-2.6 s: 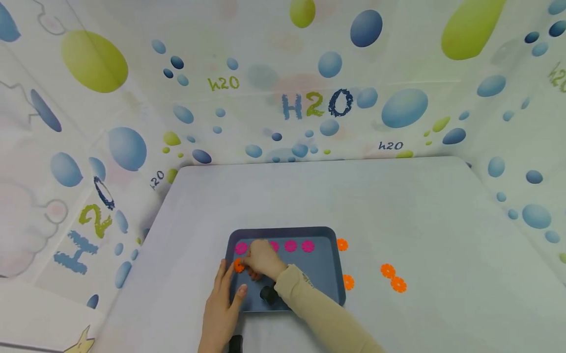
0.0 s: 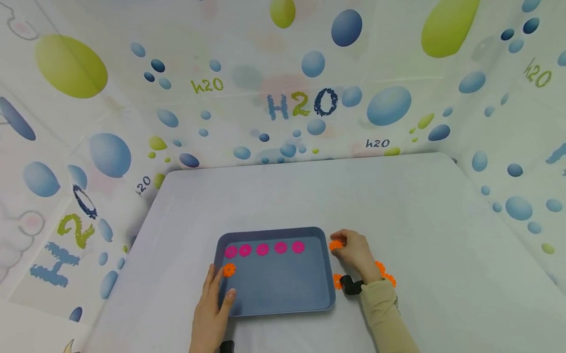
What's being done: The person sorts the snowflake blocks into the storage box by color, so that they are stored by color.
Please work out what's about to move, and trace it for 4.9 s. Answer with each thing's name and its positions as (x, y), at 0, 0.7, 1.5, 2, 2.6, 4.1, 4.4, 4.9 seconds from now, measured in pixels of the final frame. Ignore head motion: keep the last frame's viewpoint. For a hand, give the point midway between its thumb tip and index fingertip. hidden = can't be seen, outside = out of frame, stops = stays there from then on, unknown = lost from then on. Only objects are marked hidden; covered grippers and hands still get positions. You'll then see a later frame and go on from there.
orange snowflake block: (336, 245) (343, 241) (329, 228) (294, 228) (260, 241) (244, 270) stops
right hand: (326, 244) (337, 238) (323, 226) (289, 228) (255, 241) (258, 253) (288, 247) (330, 245)

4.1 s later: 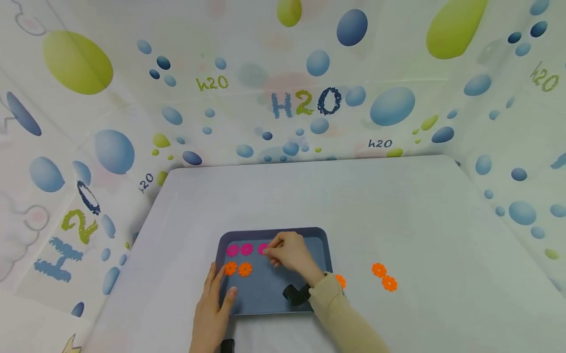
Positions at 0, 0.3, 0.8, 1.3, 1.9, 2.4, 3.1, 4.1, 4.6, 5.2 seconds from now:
orange snowflake block: (341, 281) (341, 281) (341, 281) (341, 281) (341, 281) (339, 280) (342, 279) (335, 239) (304, 231) (269, 246)
right hand: (260, 252) (290, 246) (332, 245) (338, 265) (331, 273) (329, 275) (330, 283) (328, 236) (298, 228) (266, 243)

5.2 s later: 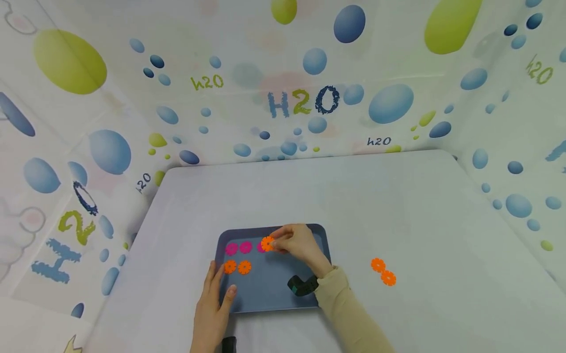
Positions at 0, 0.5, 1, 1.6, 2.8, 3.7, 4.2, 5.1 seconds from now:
orange snowflake block: (268, 244) (264, 260) (262, 265) stops
orange snowflake block: (378, 265) (378, 265) (378, 265) (378, 265) hidden (378, 264) (382, 262) (344, 238)
right hand: (265, 242) (264, 255) (263, 261) (264, 257) (353, 246) (371, 259) (371, 264) (338, 235)

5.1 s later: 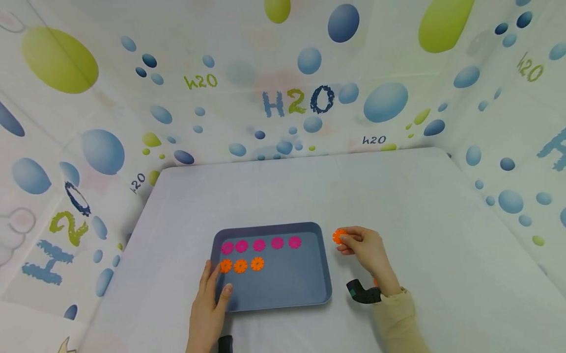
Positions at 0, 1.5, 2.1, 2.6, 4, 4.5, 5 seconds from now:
orange snowflake block: (340, 236) (278, 260) stops
right hand: (334, 234) (274, 256) (275, 256) (293, 244) (375, 279) stops

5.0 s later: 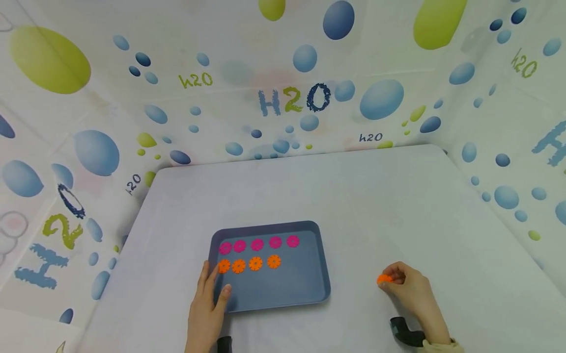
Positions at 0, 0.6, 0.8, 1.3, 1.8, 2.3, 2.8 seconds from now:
orange snowflake block: (385, 279) (346, 250) (331, 235) (303, 234) (297, 231) (294, 251) (294, 260)
right hand: (374, 279) (338, 242) (325, 232) (297, 236) (289, 236) (289, 250) (290, 258)

